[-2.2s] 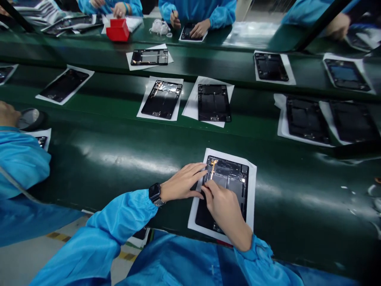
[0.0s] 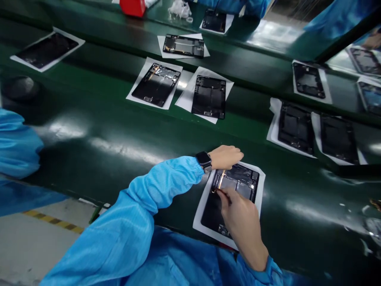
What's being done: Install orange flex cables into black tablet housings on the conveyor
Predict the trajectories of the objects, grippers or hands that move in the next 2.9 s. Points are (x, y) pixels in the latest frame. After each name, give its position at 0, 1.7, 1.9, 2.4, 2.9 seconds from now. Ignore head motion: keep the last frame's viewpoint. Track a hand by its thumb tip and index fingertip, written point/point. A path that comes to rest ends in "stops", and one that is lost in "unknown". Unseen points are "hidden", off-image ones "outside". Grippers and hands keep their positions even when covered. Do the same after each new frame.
black tablet housing on white sheet: (230, 202) (323, 94) stops
black tablet housing on white sheet: (209, 97) (204, 85) (208, 80) (245, 191) (227, 188)
orange flex cable: (221, 180) (343, 70) stops
left hand: (232, 161)/(235, 161) (183, 108)/(188, 109) (186, 100)/(189, 102) (233, 231)/(241, 223) (210, 220)/(219, 217)
right hand: (221, 191)/(220, 194) (309, 227)/(293, 217) (316, 235)/(297, 224) (288, 223)/(259, 211) (249, 225)/(247, 208)

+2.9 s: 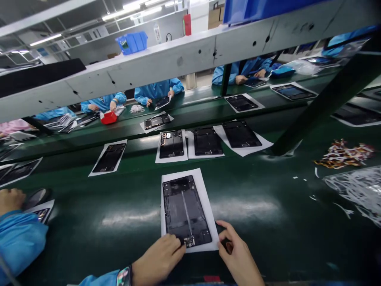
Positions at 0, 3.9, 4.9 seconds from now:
black tablet housing on white sheet: (186, 211) (198, 213) (198, 213)
black tablet housing on white sheet: (207, 141) (185, 208) (134, 214)
orange flex cable: hidden (267, 208) (270, 198)
left hand: (179, 250)/(187, 243) (160, 191)/(164, 188) (143, 208)/(141, 204)
right hand: (218, 240)/(216, 223) (199, 191)/(201, 193) (249, 205)/(251, 207)

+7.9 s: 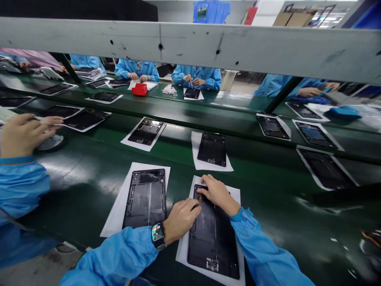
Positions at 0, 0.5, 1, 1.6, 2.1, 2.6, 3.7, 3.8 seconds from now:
orange flex cable: (201, 198) (205, 195) (208, 195) (205, 198) (198, 200) (191, 201) (196, 216) (200, 215)
left hand: (199, 211)/(201, 209) (201, 216)/(203, 215) (201, 217)/(203, 214) (197, 224)/(201, 219) (192, 221)/(198, 207) (192, 234)/(196, 201) (201, 197)/(202, 188) (208, 188)/(207, 182)
right hand: (200, 189)/(203, 184) (202, 190)/(205, 184) (201, 190)/(206, 183) (220, 209)/(217, 214) (202, 218)/(198, 222) (199, 220)/(196, 220) (219, 217)/(215, 216) (234, 223)/(227, 226)

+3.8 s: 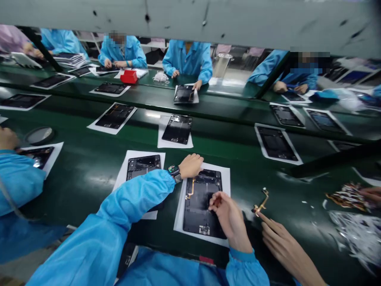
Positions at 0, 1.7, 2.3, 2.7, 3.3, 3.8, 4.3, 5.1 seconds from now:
black tablet housing on white sheet: (205, 202) (193, 127) stops
black tablet housing on white sheet: (177, 130) (181, 128) (217, 214) (217, 216) stops
orange flex cable: (192, 188) (183, 120) stops
orange flex cable: (263, 203) hidden hidden (273, 264) (207, 188) (209, 188) stops
left hand: (200, 169)/(199, 164) (179, 146)/(181, 146) (216, 180)/(214, 179) (210, 176)/(207, 177) (198, 202)/(203, 198) (203, 202)/(208, 200) (206, 202)/(209, 201) (206, 207)/(208, 205)

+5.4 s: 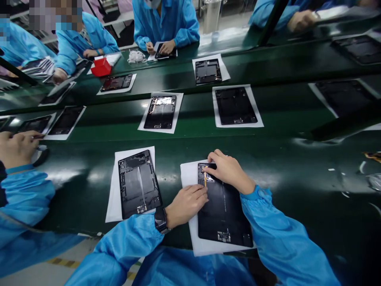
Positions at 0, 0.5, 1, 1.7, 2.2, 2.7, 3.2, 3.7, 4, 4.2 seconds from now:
black tablet housing on white sheet: (223, 205) (223, 205) (223, 205) (223, 205) (223, 205) (223, 205) (217, 176) (234, 111) (221, 113) (221, 113)
black tablet housing on white sheet: (236, 106) (236, 106) (236, 106) (236, 106) (236, 106) (236, 106) (236, 106) (236, 106) (222, 91) (213, 93)
orange flex cable: (205, 180) (207, 177) (209, 178) (210, 180) (210, 178) (208, 180) (204, 161) (220, 106) (214, 102) (214, 102)
left hand: (207, 202)/(207, 196) (201, 207)/(207, 200) (197, 206)/(200, 188) (198, 210)/(199, 187) (198, 210)/(200, 187) (200, 196)/(201, 182) (221, 139)/(220, 140) (249, 87)/(245, 82) (196, 127)/(197, 123) (191, 127)/(196, 127)
right hand: (207, 167)/(210, 162) (227, 194)/(230, 198) (205, 199)/(204, 202) (203, 201)/(199, 200) (206, 199)/(207, 201) (219, 198)/(219, 194) (275, 227)/(274, 220) unknown

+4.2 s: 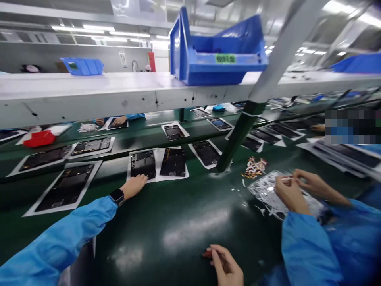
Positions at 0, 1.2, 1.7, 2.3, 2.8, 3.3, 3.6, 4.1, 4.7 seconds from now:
black tablet housing on white sheet: (143, 164) (175, 255) (175, 240) (177, 251) (180, 256) stops
left hand: (141, 184)/(146, 183) (155, 214)/(155, 212) (156, 209)/(153, 203) (146, 225)/(148, 224) (143, 225)/(145, 226) (225, 194)/(219, 193) (223, 196)/(219, 194) (219, 194)/(220, 191) (235, 180)/(236, 173)
right hand: (216, 251)/(213, 249) (204, 273)/(210, 278) unknown

